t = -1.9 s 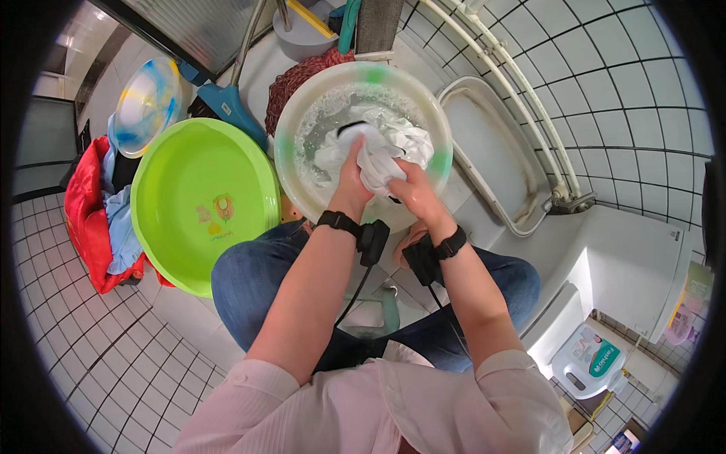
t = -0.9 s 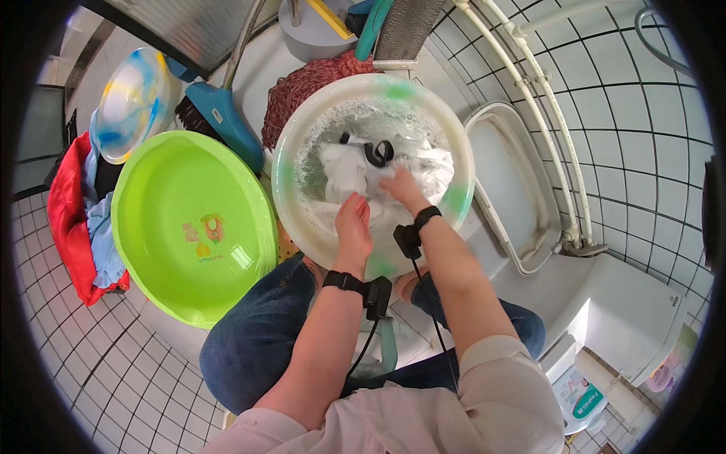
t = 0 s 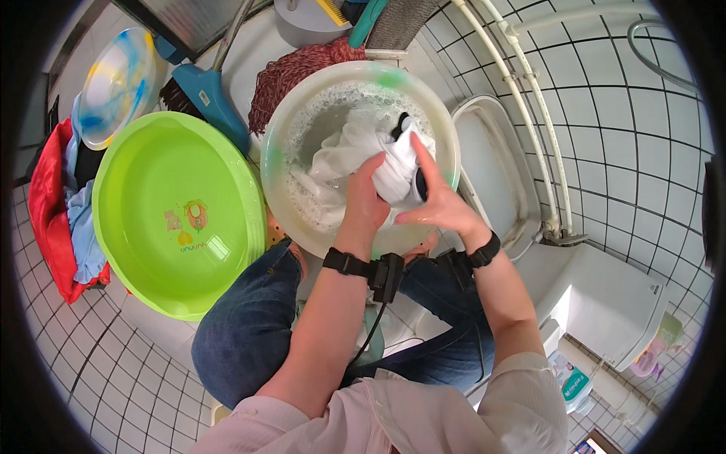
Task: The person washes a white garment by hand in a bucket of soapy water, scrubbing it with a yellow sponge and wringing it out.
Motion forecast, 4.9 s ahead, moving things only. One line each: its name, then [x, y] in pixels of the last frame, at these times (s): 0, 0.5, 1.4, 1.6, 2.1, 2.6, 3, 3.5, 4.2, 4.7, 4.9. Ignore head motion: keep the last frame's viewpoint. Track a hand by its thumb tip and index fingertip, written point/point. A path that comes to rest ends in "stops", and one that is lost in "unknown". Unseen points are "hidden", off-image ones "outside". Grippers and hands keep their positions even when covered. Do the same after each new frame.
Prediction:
white garment with black trim: [374, 161] [366, 161] [364, 161] [382, 180] [383, 169] [370, 159] [383, 167] [381, 169] [363, 160] [396, 187] [396, 182]
left hand: [381, 155]/[391, 146] [381, 149]/[387, 143] [351, 172]/[353, 181] [352, 162]/[371, 161] [371, 170]/[369, 162] [351, 181]/[326, 183] [364, 160]/[349, 160] [363, 172]/[360, 162] [352, 187]/[339, 182] [366, 177]/[358, 172] [363, 183]/[369, 176]
right hand: [402, 211]/[418, 136] [396, 203]/[412, 129] [382, 181]/[374, 159] [414, 217]/[394, 189] [413, 171]/[419, 151] [394, 185]/[394, 174] [427, 201]/[404, 196] [399, 159]/[402, 156] [381, 181]/[382, 178] [430, 192]/[413, 183] [412, 172]/[407, 158]

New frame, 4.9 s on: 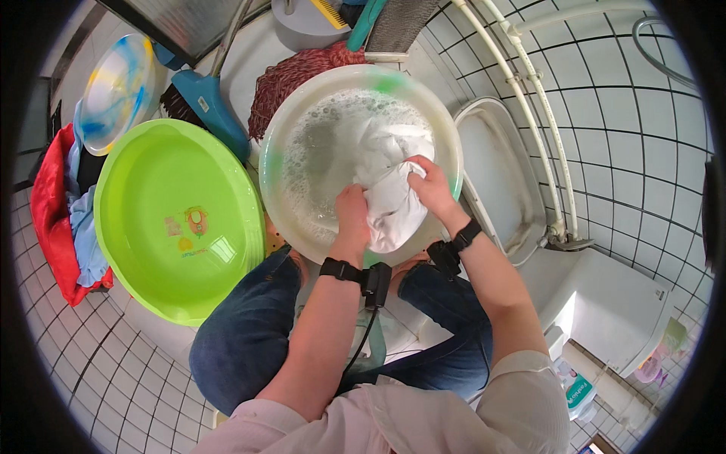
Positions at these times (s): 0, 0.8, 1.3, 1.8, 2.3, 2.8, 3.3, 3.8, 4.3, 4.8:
white garment with black trim: [394, 187] [368, 169] [408, 215] [407, 234] [415, 229] [414, 212] [421, 215] [426, 196] [407, 209] [411, 197]
left hand: [360, 189]/[367, 181] [367, 187]/[370, 180] [390, 167]/[401, 161] [431, 213]/[433, 179] [444, 197]/[441, 179] [370, 163]/[362, 161] [397, 159]/[437, 150] [408, 174]/[418, 105] [397, 139]/[414, 147] [388, 131]/[418, 131]
right hand: [410, 177]/[404, 163] [406, 192]/[397, 173] [428, 254]/[415, 247] [442, 245]/[442, 230] [482, 189]/[437, 174] [467, 163]/[452, 155] [412, 276]/[419, 262] [475, 234]/[458, 188] [420, 236]/[433, 198] [452, 211]/[427, 181]

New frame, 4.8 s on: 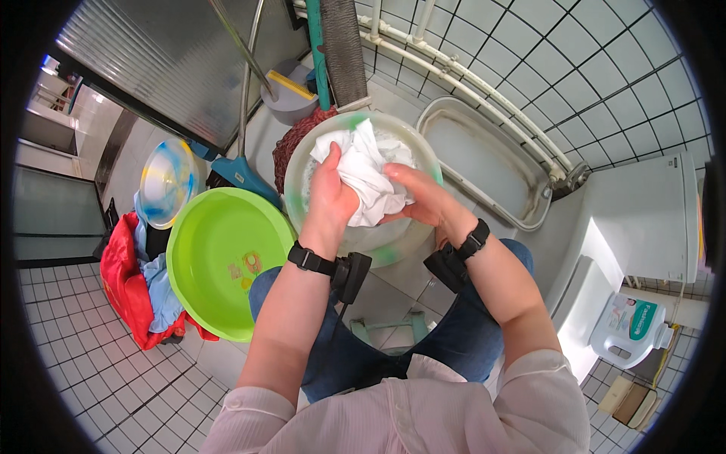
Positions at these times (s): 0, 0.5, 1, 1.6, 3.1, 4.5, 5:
white garment with black trim: [368, 176] [378, 162] [382, 165] [368, 159] [347, 170] [341, 168] [329, 170]
yellow sponge-like soap bar: hidden hidden hidden hidden hidden [401, 145] [355, 132]
left hand: [337, 142]/[359, 137] [373, 163]/[398, 163] [331, 136]/[349, 123] [346, 130]/[385, 129] [312, 146]/[339, 137] [326, 139]/[363, 128] [330, 144]/[366, 130]
right hand: [387, 170]/[381, 166] [401, 163]/[377, 127] [470, 191]/[439, 154] [449, 163]/[448, 130] [693, 229]/[695, 218] [417, 162]/[408, 123] [343, 148]/[377, 115]

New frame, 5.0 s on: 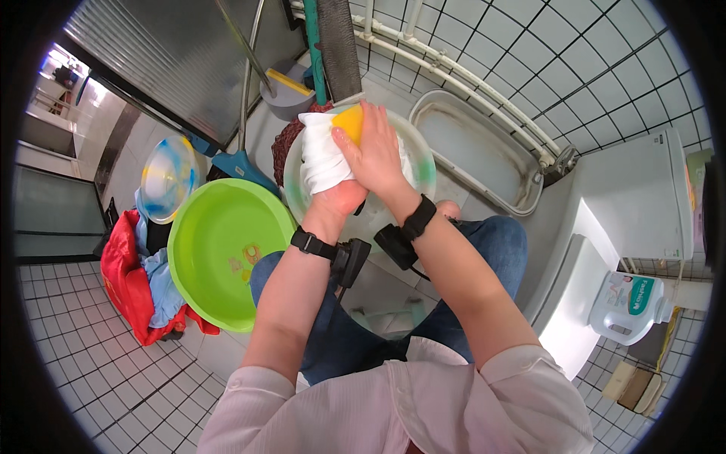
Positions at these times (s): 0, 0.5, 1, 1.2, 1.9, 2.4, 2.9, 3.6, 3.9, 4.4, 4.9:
white garment with black trim: [326, 153] [332, 159] [337, 151] [332, 143] [316, 150] [316, 155] [339, 147] [320, 155] [323, 155] [327, 159] [335, 153]
yellow sponge-like soap bar: [348, 123] [375, 110] [373, 140] [328, 172] [340, 157] [331, 143] [380, 127] [343, 133] [352, 115] [352, 111] [364, 107]
left hand: [326, 129]/[358, 116] [324, 134]/[353, 118] [322, 129]/[347, 116] [312, 132]/[340, 119] [320, 130]/[342, 116] [318, 129]/[346, 117] stops
right hand: [337, 132]/[368, 103] [362, 116]/[378, 113] [385, 158]/[380, 113] [363, 181]/[339, 138] [370, 162]/[350, 116] [365, 168]/[342, 122] [385, 158]/[373, 112] [344, 137]/[372, 108] [342, 123]/[367, 106] [337, 124]/[360, 105] [343, 116]/[363, 107]

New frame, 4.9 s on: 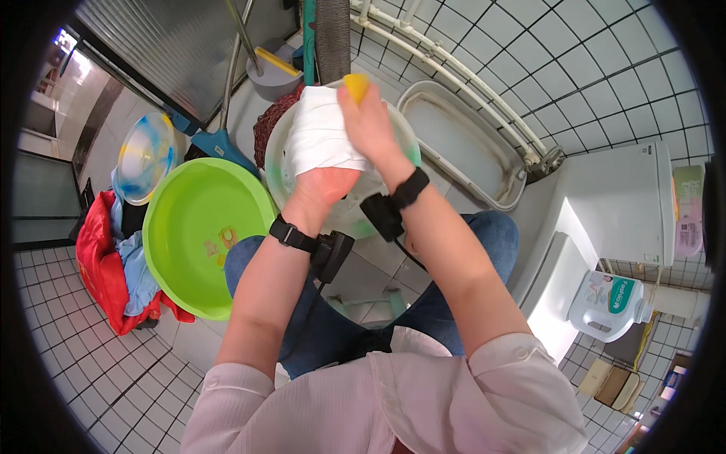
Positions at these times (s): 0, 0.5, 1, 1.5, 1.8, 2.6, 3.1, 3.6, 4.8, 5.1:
white garment with black trim: [323, 133] [322, 132] [311, 133] [326, 128] [317, 131] [324, 133] [349, 143] [343, 143] [309, 135] [318, 140]
yellow sponge-like soap bar: [356, 89] [361, 79] [337, 97] [370, 78] [343, 88] [388, 119] [420, 91] [382, 102] [330, 112] [354, 83]
left hand: [311, 111]/[341, 94] [315, 108]/[343, 89] [309, 109]/[341, 90] [315, 106]/[341, 87] [311, 112]/[340, 93] [306, 107]/[334, 98] [319, 112]/[355, 104] [321, 107]/[352, 100] [308, 110]/[331, 92] [315, 108]/[342, 92]
right hand: [334, 96]/[354, 89] [350, 77]/[376, 84] [320, 101]/[350, 84] [361, 79]/[368, 91] [331, 94]/[355, 88] [378, 122]/[382, 115] [397, 80]/[389, 85] [393, 122]/[383, 92] [321, 127]/[348, 89] [335, 83]/[356, 81]

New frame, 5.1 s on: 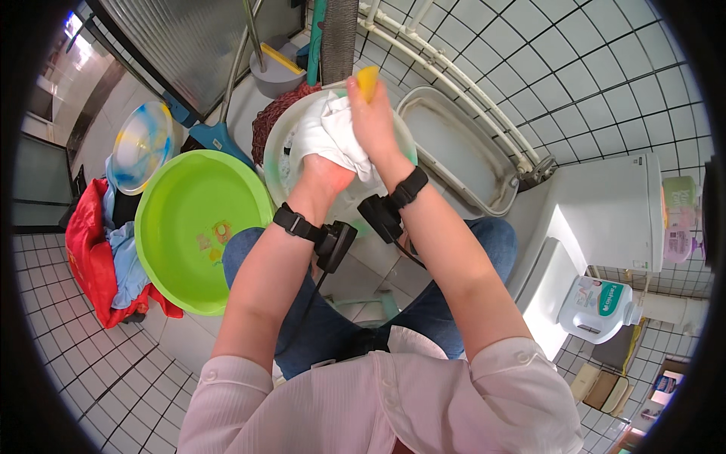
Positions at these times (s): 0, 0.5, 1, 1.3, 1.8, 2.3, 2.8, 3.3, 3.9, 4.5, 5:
white garment with black trim: [330, 134] [328, 125] [339, 121] [334, 117] [329, 116] [320, 109] [320, 114] [323, 115] [317, 123] [308, 131] [321, 133]
yellow sponge-like soap bar: [368, 83] [364, 112] [429, 99] [379, 124] [382, 155] [398, 149] [385, 104] [381, 110] [347, 124] [345, 104] [369, 110]
left hand: [330, 103]/[357, 90] [325, 95]/[358, 87] [318, 95]/[349, 80] [322, 94]/[351, 81] [308, 95]/[344, 75] [297, 87]/[330, 68] [300, 93]/[332, 73] [315, 94]/[338, 77] [333, 86]/[343, 89] [316, 99]/[335, 94] [312, 104]/[324, 102]
right hand: [351, 80]/[369, 81] [352, 116]/[375, 106] [400, 104]/[408, 100] [400, 141]/[394, 96] [407, 164]/[387, 122] [410, 165]/[406, 121] [407, 114]/[397, 72] [405, 120]/[395, 79] [363, 126]/[367, 113] [324, 104]/[349, 101] [362, 104]/[338, 112]

